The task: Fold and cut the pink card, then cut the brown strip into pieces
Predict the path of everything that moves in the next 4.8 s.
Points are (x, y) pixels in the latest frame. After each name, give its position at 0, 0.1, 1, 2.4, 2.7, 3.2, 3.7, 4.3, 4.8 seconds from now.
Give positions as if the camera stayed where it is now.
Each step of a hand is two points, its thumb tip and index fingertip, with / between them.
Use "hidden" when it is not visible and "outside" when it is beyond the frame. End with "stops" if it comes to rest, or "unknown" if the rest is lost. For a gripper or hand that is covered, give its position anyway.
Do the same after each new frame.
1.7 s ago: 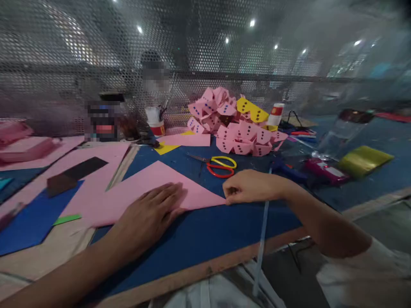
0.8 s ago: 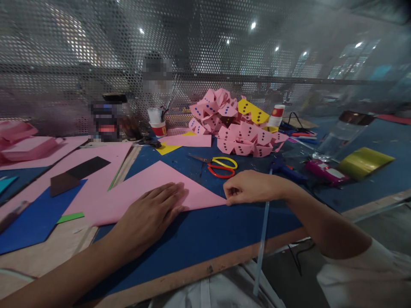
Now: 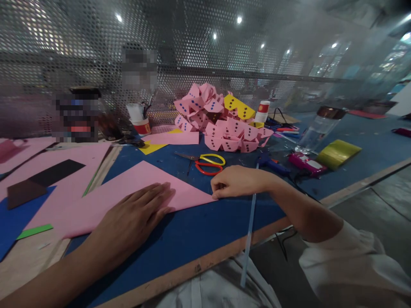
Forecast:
left hand: (170, 213)/(176, 190) (169, 213)/(176, 190) (170, 211)/(174, 192) (167, 210)/(175, 191) (162, 205)/(173, 192) (166, 210)/(173, 192) (168, 210)/(176, 192) stops
right hand: (216, 198)/(220, 197) (216, 198)/(221, 197) (191, 207)/(181, 205) (185, 221)/(173, 213) (184, 222)/(174, 212) (184, 225)/(174, 215) (190, 224)/(181, 215) (209, 220)/(200, 211) (224, 214)/(215, 207)

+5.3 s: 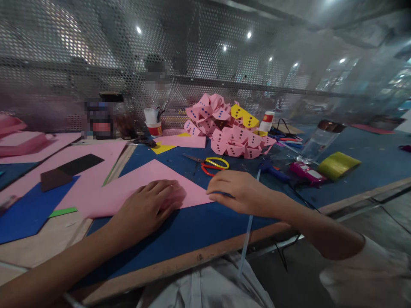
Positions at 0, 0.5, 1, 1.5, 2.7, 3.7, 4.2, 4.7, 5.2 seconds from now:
folded pink card: (148, 181) (147, 181) (149, 185) (149, 187) (151, 187) (151, 190) stops
left hand: (178, 204)/(183, 189) (178, 205)/(181, 189) (172, 215)/(182, 209) (169, 228)/(180, 207) (156, 208)/(150, 214) (136, 213)/(142, 205) (118, 216)/(127, 201) unknown
right hand: (213, 198)/(209, 196) (190, 206)/(184, 205) (191, 207)/(186, 205) stops

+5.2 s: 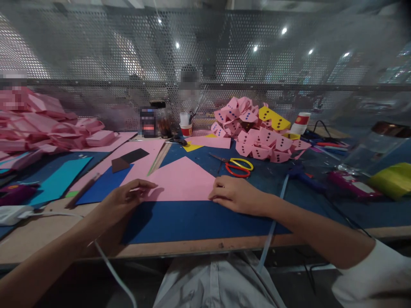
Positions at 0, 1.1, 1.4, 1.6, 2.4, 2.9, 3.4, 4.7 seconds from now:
folded pink card: (182, 181) (183, 178) (182, 175) (180, 169) (180, 172) (181, 173) stops
left hand: (151, 194)/(156, 187) (177, 201)/(185, 192) (185, 196)/(192, 194) (198, 188)/(205, 187) (209, 192)/(208, 185) (209, 192)/(209, 184) (210, 192)/(209, 184) (208, 194)/(221, 197)
right hand: (217, 200)/(211, 200) (220, 194)/(219, 193) (219, 197)/(218, 193) (216, 194)/(215, 192) (220, 194)/(215, 189) (231, 194)/(221, 189) (243, 191)/(225, 189) (245, 192)/(229, 188)

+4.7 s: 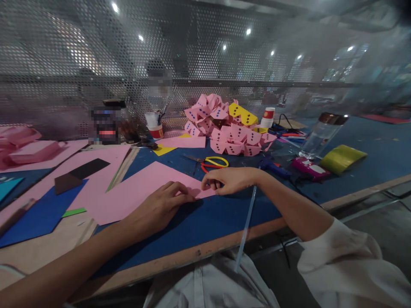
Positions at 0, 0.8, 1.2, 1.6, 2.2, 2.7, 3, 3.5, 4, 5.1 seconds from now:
left hand: (182, 200)/(196, 201) (177, 203)/(191, 203) (181, 198)/(185, 202) (187, 199)/(185, 190) (182, 199)/(184, 185) (172, 202)/(179, 186) (168, 202)/(176, 185) (153, 205)/(161, 189) (162, 206)/(160, 189) (131, 209)/(137, 187)

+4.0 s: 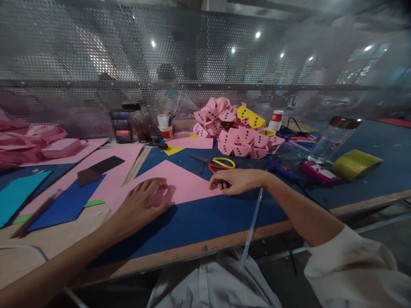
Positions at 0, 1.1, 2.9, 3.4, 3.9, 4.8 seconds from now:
folded pink card: (168, 184) (163, 187) (162, 187) (162, 187) (163, 187) (157, 178)
left hand: (171, 201)/(170, 186) (144, 203)/(150, 183) (123, 204)/(132, 186) (117, 203)/(131, 187) unknown
right hand: (228, 191)/(212, 190) (228, 191)/(212, 190) (228, 192)/(212, 190) (228, 192)/(212, 190) (227, 192)/(212, 190) (203, 195)/(200, 193)

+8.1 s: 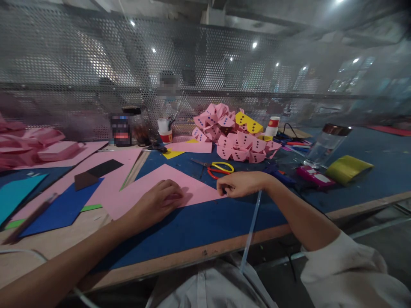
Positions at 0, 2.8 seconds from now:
right hand: (233, 193)/(222, 196) (201, 200)/(195, 189)

